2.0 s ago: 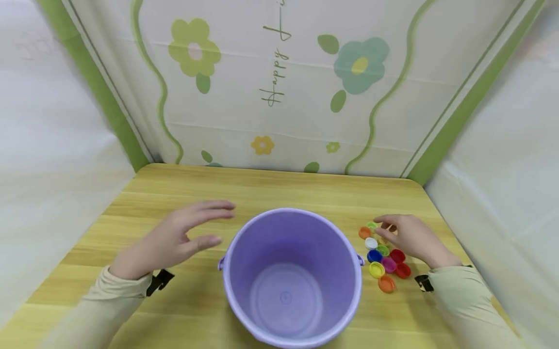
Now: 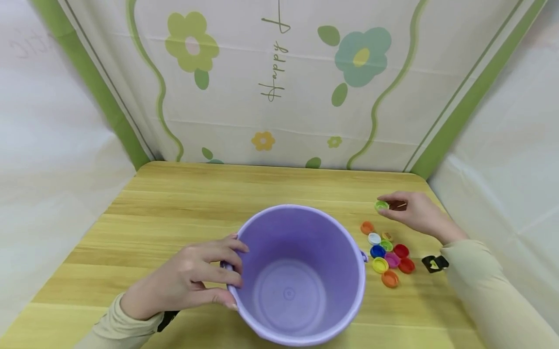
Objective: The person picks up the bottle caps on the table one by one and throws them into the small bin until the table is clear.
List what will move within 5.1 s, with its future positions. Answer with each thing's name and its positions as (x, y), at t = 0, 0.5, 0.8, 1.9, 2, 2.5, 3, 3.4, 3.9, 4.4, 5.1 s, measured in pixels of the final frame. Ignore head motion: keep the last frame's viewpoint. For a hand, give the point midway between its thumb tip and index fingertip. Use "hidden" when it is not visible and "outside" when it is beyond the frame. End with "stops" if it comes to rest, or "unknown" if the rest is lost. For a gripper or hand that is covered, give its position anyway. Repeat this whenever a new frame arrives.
light green bottle cap: (382, 206) (369, 199) (358, 201) (291, 230) (286, 231) (279, 232) (277, 229) (271, 228) (265, 256) (294, 324) (294, 324)
right hand: (381, 207) (368, 201) (357, 201) (285, 235) (281, 236) (273, 238) (270, 235) (265, 233) (260, 233) (309, 194) (373, 219)

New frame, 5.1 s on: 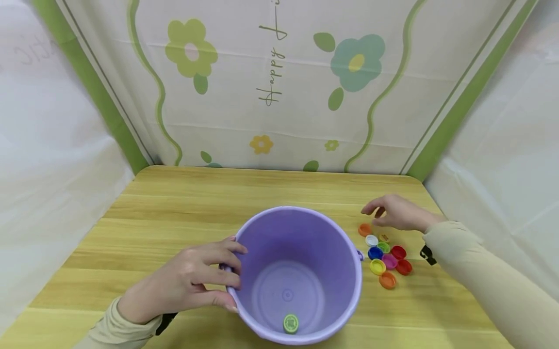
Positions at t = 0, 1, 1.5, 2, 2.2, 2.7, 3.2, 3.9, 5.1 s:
orange bottle cap: (364, 230) (364, 228) (367, 215) (366, 188) (360, 180) (326, 184) (295, 201) (270, 226) (291, 297)
right hand: (369, 220) (364, 232) (367, 217) (365, 191) (359, 184) (324, 188) (293, 207) (267, 234) (290, 211)

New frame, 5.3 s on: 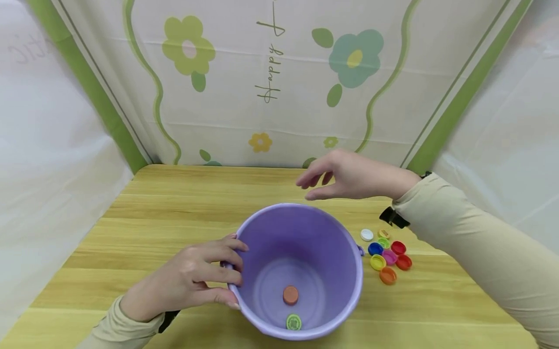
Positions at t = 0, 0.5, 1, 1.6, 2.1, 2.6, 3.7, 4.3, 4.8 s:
white bottle cap: (367, 235) (367, 235) (367, 235) (367, 235) (367, 235) (367, 234) (370, 207) (360, 183) (345, 174)
right hand: (303, 195) (342, 182) (371, 205) (375, 227) (366, 233) (364, 237) (369, 211) (360, 187) (344, 179)

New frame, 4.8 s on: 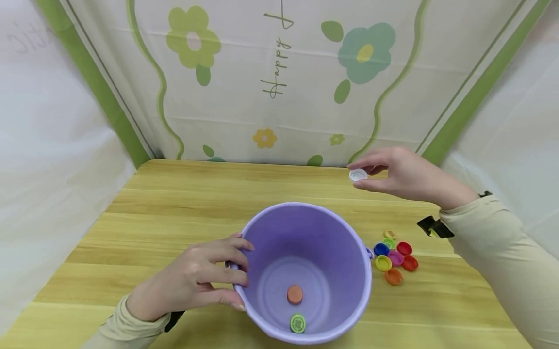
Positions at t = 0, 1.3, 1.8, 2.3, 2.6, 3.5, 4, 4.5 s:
white bottle cap: (358, 175) (295, 205) (284, 217) (281, 220) (290, 305) stops
right hand: (354, 180) (290, 213) (276, 226) (274, 226) (279, 218) (349, 185) (381, 207) (410, 237)

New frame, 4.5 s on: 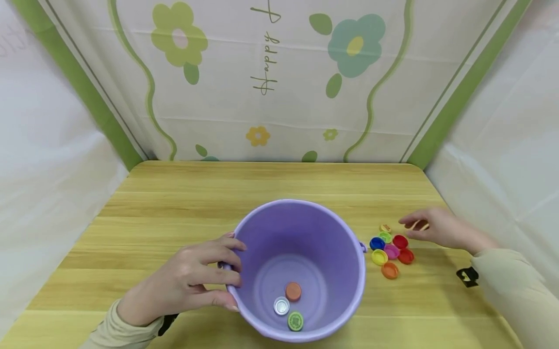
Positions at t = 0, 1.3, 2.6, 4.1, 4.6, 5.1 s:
red bottle cap: (400, 241) (400, 240) (404, 196) (318, 193) (293, 205) (277, 222)
right hand: (405, 231) (401, 243) (406, 201) (318, 197) (293, 212) (277, 227)

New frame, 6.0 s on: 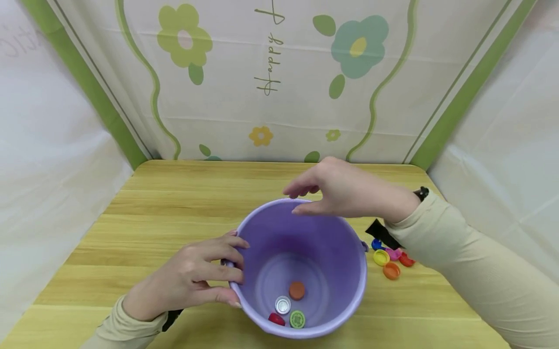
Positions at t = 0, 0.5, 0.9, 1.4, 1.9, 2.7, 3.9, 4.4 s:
pale yellow printed bottle cap: (387, 229) (387, 229) (387, 229) (387, 229) (387, 229) (390, 227) (384, 187) (356, 181)
right hand: (291, 207) (336, 193) (364, 198) (387, 211) (393, 228) (389, 232) (383, 191) (356, 186)

